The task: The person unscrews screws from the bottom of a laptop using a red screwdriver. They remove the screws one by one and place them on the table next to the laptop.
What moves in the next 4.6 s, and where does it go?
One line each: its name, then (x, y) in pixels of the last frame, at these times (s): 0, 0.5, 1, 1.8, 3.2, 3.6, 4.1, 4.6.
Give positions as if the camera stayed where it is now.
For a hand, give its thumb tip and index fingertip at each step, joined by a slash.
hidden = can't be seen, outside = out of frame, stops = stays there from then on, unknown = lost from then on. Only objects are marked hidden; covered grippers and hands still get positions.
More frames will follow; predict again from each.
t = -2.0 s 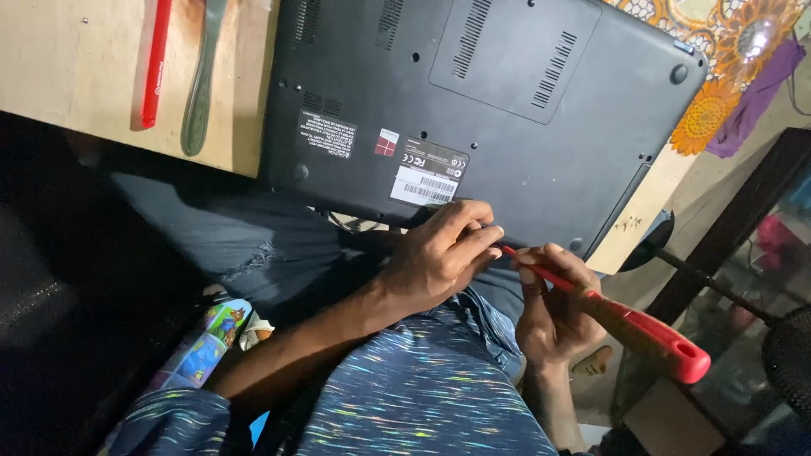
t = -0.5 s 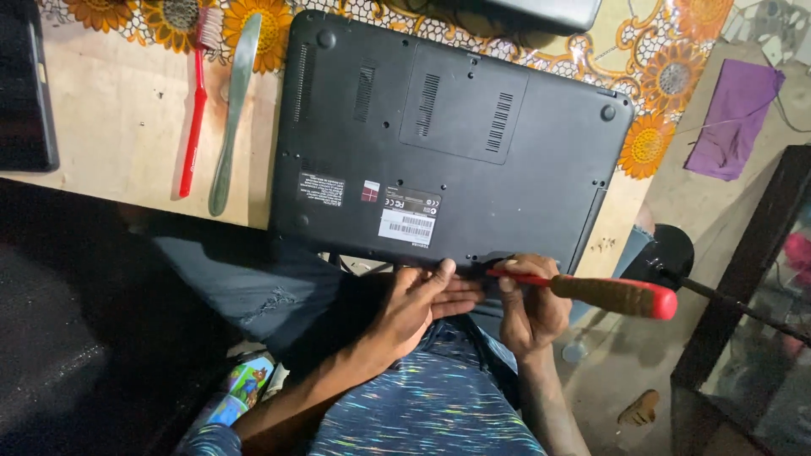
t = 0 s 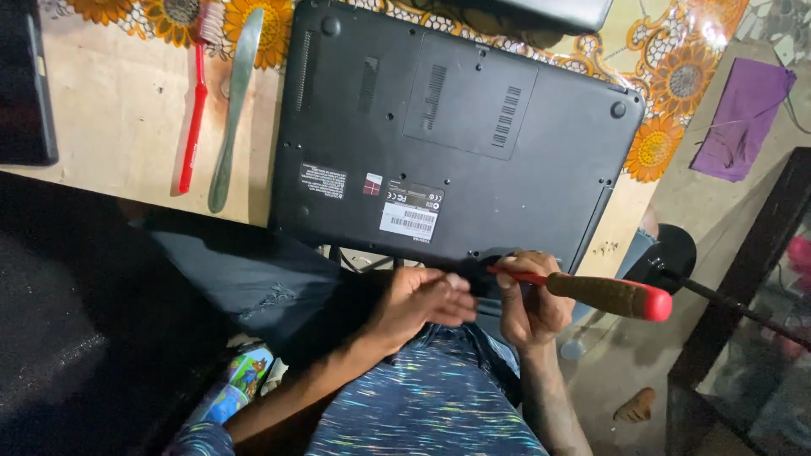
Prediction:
red screwdriver with tan grip: (578, 288) (561, 305) (573, 324) (573, 327) (616, 321) (587, 320) (520, 309) (514, 312)
left hand: (459, 279)/(467, 291) (472, 268)/(473, 257) (474, 269)/(476, 257) (474, 268)/(476, 257) (453, 297)/(454, 291) (442, 282)/(447, 276) (447, 282)/(454, 276) (450, 289)/(460, 282)
right hand: (503, 277)/(507, 262) (492, 285)/(498, 265) (499, 292)/(526, 280) (500, 287)/(532, 287) (552, 290)/(566, 284) (543, 277)/(551, 271) (496, 281)/(508, 272) (484, 269)/(494, 276)

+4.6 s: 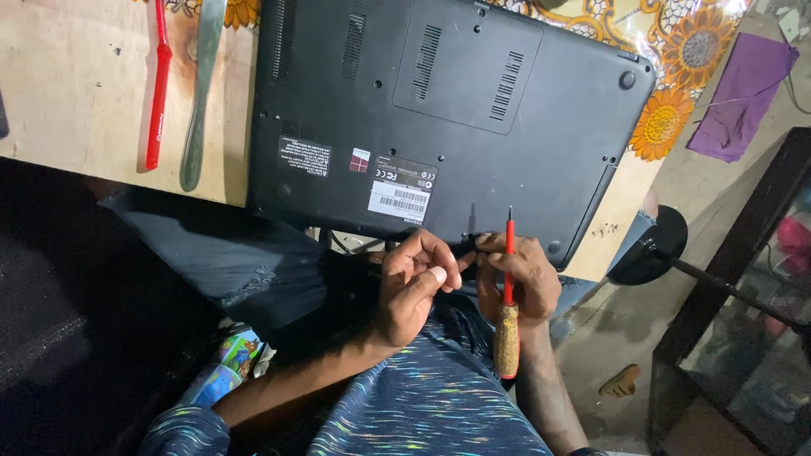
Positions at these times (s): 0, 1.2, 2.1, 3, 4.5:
red screwdriver with tan grip: (508, 298) (466, 286) (482, 344) (475, 333) (488, 339)
left hand: (441, 273)/(452, 266) (430, 269)/(441, 266) (433, 271)/(446, 270) (451, 260)/(459, 263) (463, 259)/(466, 275)
right hand: (477, 253)/(488, 260) (474, 276)/(480, 273) (484, 296)/(477, 264) (472, 285)/(474, 258) (492, 295)/(492, 291)

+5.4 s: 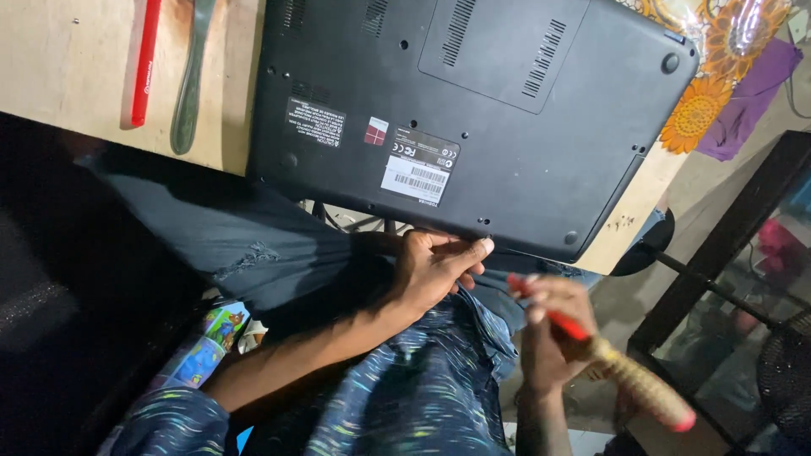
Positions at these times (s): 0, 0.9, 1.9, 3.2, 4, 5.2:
red screwdriver with tan grip: (598, 350) (601, 304) (614, 273) (641, 264) stops
left hand: (489, 241)/(488, 249) (490, 243)/(485, 253) (485, 242)/(480, 254) (505, 241)/(488, 244) (514, 258)/(496, 256) (522, 251)/(496, 249)
right hand: (536, 312)/(533, 306) (519, 257)/(531, 250) (518, 252)/(547, 231) (554, 241)/(581, 228) (551, 243)/(580, 230) (556, 245)/(587, 236)

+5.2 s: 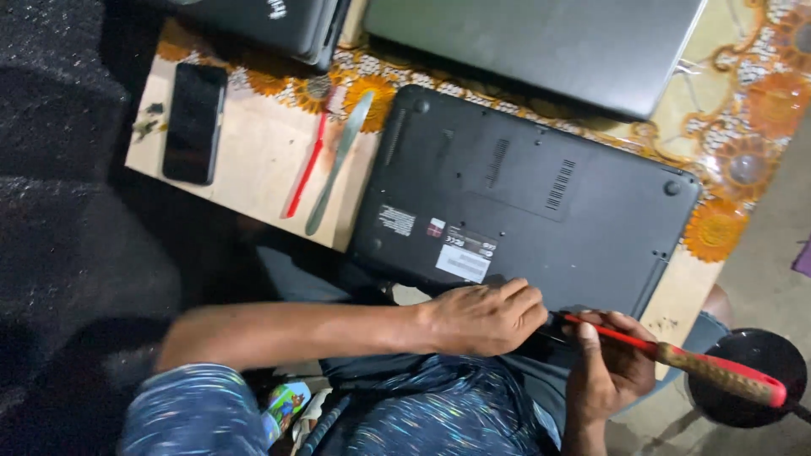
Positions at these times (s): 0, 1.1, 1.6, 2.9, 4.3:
red screwdriver with tan grip: (667, 353) (658, 343) (651, 336) (357, 222) (277, 255)
left hand: (541, 316)/(522, 315) (269, 156)/(270, 155) (268, 158)/(266, 157) (285, 248)/(288, 224) (297, 273)/(295, 251)
right hand: (587, 327)/(615, 321) (582, 317)/(606, 312) (578, 312)/(600, 313) (386, 267)/(373, 252) (305, 243)/(246, 282)

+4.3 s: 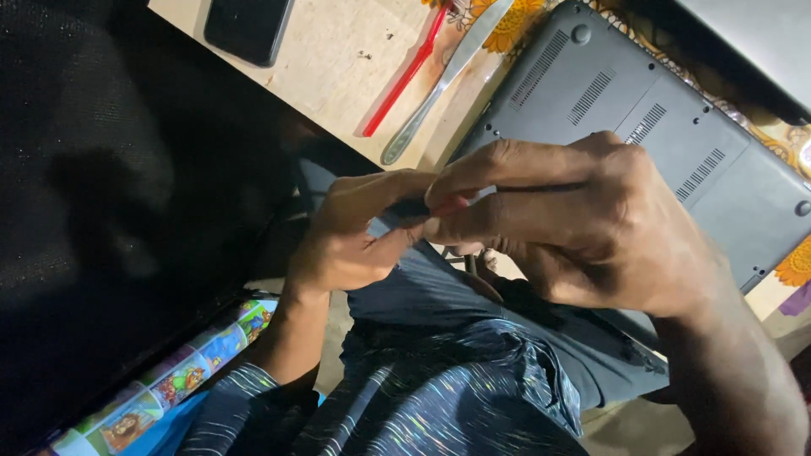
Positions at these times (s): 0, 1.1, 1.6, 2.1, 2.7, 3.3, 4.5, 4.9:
red screwdriver with tan grip: (450, 203) (424, 240) (416, 238) (445, 222) (415, 219) (437, 211) (449, 208) (450, 188)
left hand: (443, 226)/(449, 197) (441, 227)/(426, 195) (444, 219)/(429, 212) (447, 214)/(449, 204) (453, 203)/(444, 208) (420, 200)/(412, 192) (428, 204)/(424, 197) (438, 204)/(438, 211)
right hand: (533, 204)/(438, 239) (414, 256)/(413, 202) (439, 254)/(406, 211) (481, 213)/(424, 187) (428, 215)/(411, 190) (437, 218)/(435, 198) (427, 207)/(417, 212) (429, 220)/(430, 205)

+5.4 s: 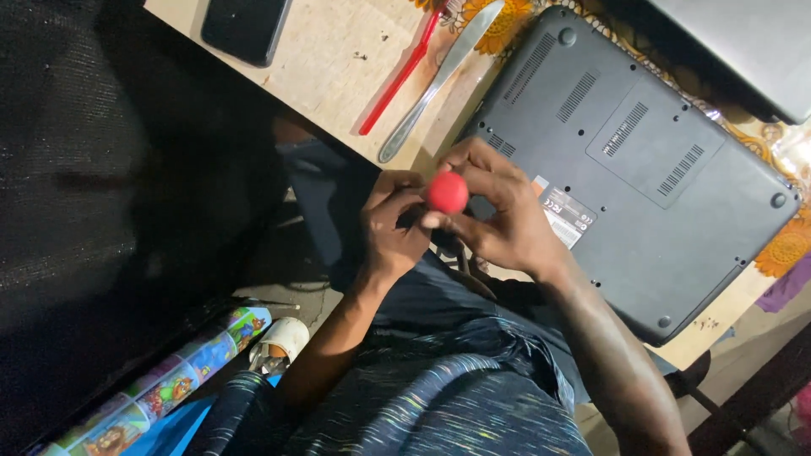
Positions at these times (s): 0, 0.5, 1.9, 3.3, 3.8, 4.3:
red screwdriver with tan grip: (446, 193) (447, 195) (478, 177) (458, 166) (451, 171) (458, 200)
left hand: (445, 199)/(432, 204) (446, 202)/(438, 199) (443, 200)/(433, 184) (448, 201)/(438, 187) (449, 204)/(437, 187) (437, 201)/(438, 198)
right hand: (421, 217)/(430, 200) (429, 201)/(432, 198) (455, 197)/(447, 190) (438, 192)/(436, 189) (429, 206)/(439, 194) (433, 209)/(432, 200)

